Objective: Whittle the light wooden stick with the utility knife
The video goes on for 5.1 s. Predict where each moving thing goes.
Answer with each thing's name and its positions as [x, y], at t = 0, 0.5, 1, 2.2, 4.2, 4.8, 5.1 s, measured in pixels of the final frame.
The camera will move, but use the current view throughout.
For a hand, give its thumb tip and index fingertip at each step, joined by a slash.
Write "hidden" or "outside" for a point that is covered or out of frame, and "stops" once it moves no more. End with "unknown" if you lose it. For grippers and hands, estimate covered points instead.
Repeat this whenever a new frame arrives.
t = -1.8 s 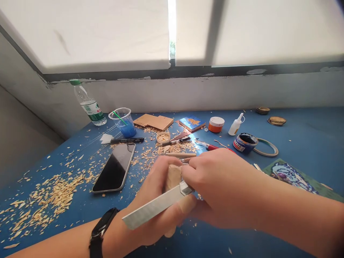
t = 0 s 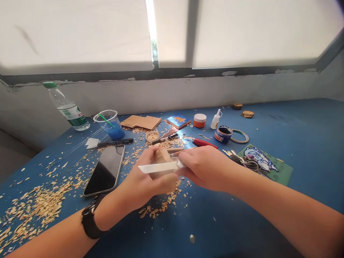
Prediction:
light wooden block: [163, 162] [159, 171] [161, 169] [161, 160] stops
red utility knife with long extended blade: [180, 165] [193, 140] [190, 141] [172, 164] [171, 164] [167, 168] [171, 162]
left hand: [176, 172]/[167, 157] [164, 157]/[157, 158] [163, 158]/[157, 157] [178, 167]/[175, 177] [178, 164]/[179, 149] unknown
right hand: [179, 170]/[187, 169] [189, 145]/[199, 148] [187, 144]/[195, 149] [175, 167]/[177, 165] [185, 171]/[181, 171] [174, 170]/[175, 168] [185, 173]/[180, 172]

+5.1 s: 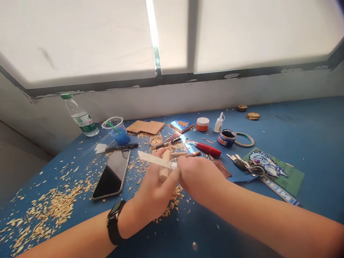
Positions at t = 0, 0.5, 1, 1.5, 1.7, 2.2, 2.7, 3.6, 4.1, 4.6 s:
light wooden block: [164, 166] [168, 168] [172, 163] [169, 169] [170, 168] [168, 173] [168, 176] [169, 175] [171, 171] [172, 168]
red utility knife with long extended blade: [175, 166] [175, 175] [179, 168] [178, 174] [179, 178] [178, 172] [178, 173] [175, 179] [176, 174] [188, 165]
left hand: [176, 166]/[170, 150] [179, 178]/[178, 153] [186, 168]/[191, 159] [183, 178]/[175, 150] [174, 187]/[175, 155] [170, 165]/[174, 150] [167, 161]/[172, 152] [170, 171]/[177, 154] unknown
right hand: [188, 177]/[183, 176] [182, 179]/[184, 176] [191, 172]/[190, 173] [185, 180]/[186, 176] [170, 189]/[184, 177] [171, 180]/[184, 175] [174, 176]/[188, 177] [179, 187]/[185, 186] [179, 180]/[189, 183] [174, 179]/[192, 176]

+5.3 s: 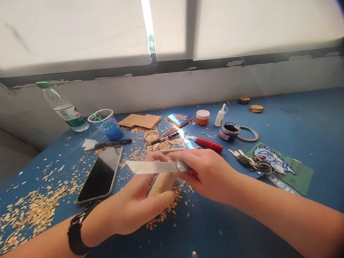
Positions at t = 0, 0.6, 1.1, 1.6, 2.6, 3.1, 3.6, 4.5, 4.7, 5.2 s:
light wooden block: [162, 186] [153, 184] [151, 189] [156, 193] [166, 201] [166, 200] [162, 206] [144, 205] [138, 195] [135, 192]
red utility knife with long extended blade: [182, 167] [174, 178] [169, 181] [177, 183] [182, 180] [184, 167] [173, 187] [161, 180] [145, 168] [155, 170]
left hand: [175, 189]/[183, 181] [170, 187]/[168, 161] [171, 190]/[174, 159] unknown
right hand: [179, 171]/[169, 159] [170, 182]/[176, 176] [175, 177]/[175, 175] [176, 186]/[184, 184] [181, 182]/[196, 182] [177, 178]/[197, 175] [172, 206]/[180, 190] [159, 189]/[154, 160] [163, 179]/[156, 167] [155, 175]/[151, 156]

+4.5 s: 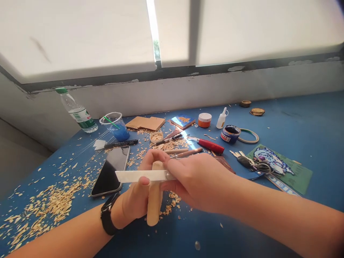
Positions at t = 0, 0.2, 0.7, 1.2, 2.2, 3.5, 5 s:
light wooden block: [155, 193] [150, 186] [147, 183] [149, 184] [147, 182] [150, 187] [147, 194]
red utility knife with long extended blade: [168, 176] [154, 165] [162, 167] [161, 166] [163, 167] [165, 168] [161, 184]
left hand: [145, 176]/[168, 165] [137, 163]/[160, 157] [135, 167]/[157, 160] [148, 167]/[165, 156] [144, 169]/[163, 158] [147, 168]/[162, 169] [144, 196]/[156, 182]
right hand: [167, 183]/[162, 158] [169, 175]/[163, 165] [162, 172]/[158, 155] [169, 169]/[168, 164] [166, 172]/[162, 160] [165, 176]/[170, 169] [166, 180]/[172, 182]

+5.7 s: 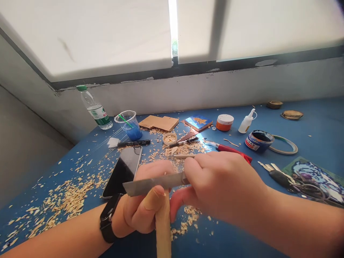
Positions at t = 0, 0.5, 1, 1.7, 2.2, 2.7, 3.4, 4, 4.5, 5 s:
light wooden block: [163, 222] [177, 217] [173, 219] [172, 222] [170, 209] [174, 199] [169, 196] [165, 194] [167, 192] [169, 191]
red utility knife with long extended blade: [184, 178] [187, 196] [185, 192] [185, 196] [188, 172] [188, 187] [181, 192] [183, 180] [185, 196] [186, 185]
left hand: [172, 191]/[175, 200] [187, 227]/[187, 194] [181, 208]/[177, 198] [187, 210]/[176, 201] [167, 174]/[172, 185] [195, 194]/[190, 170] unknown
right hand: [175, 187]/[197, 185] [191, 192]/[205, 196] [187, 187]/[205, 195] [198, 185]/[203, 197] [195, 173]/[205, 178] [195, 198]/[204, 194] [197, 185]/[192, 190] [201, 183]/[198, 190] [204, 189]/[202, 193] [210, 183]/[203, 191]

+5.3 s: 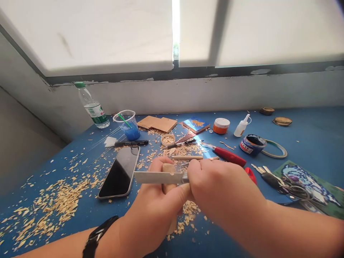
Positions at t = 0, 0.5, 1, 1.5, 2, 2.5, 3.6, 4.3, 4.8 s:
light wooden block: [170, 191] [168, 190] [172, 195] [176, 196] [176, 195] [173, 191] [188, 201] [183, 201] [181, 200]
red utility knife with long extended blade: [185, 178] [185, 178] [183, 182] [186, 186] [190, 181] [191, 179] [203, 191] [204, 176] [206, 175]
left hand: [191, 181]/[176, 168] [195, 184]/[179, 174] [191, 182]/[181, 180] [196, 191]/[188, 185] [194, 187]/[185, 179] [193, 181]/[182, 178] [196, 191]/[193, 174] [186, 168]/[187, 173] [176, 162]/[182, 171]
right hand: [206, 181]/[202, 187] [206, 184]/[206, 195] [202, 184]/[204, 194] [202, 189]/[204, 192] [214, 184]/[208, 192] [211, 187]/[207, 193] [197, 208]/[215, 195] [191, 198]/[218, 184] [184, 205]/[220, 187]

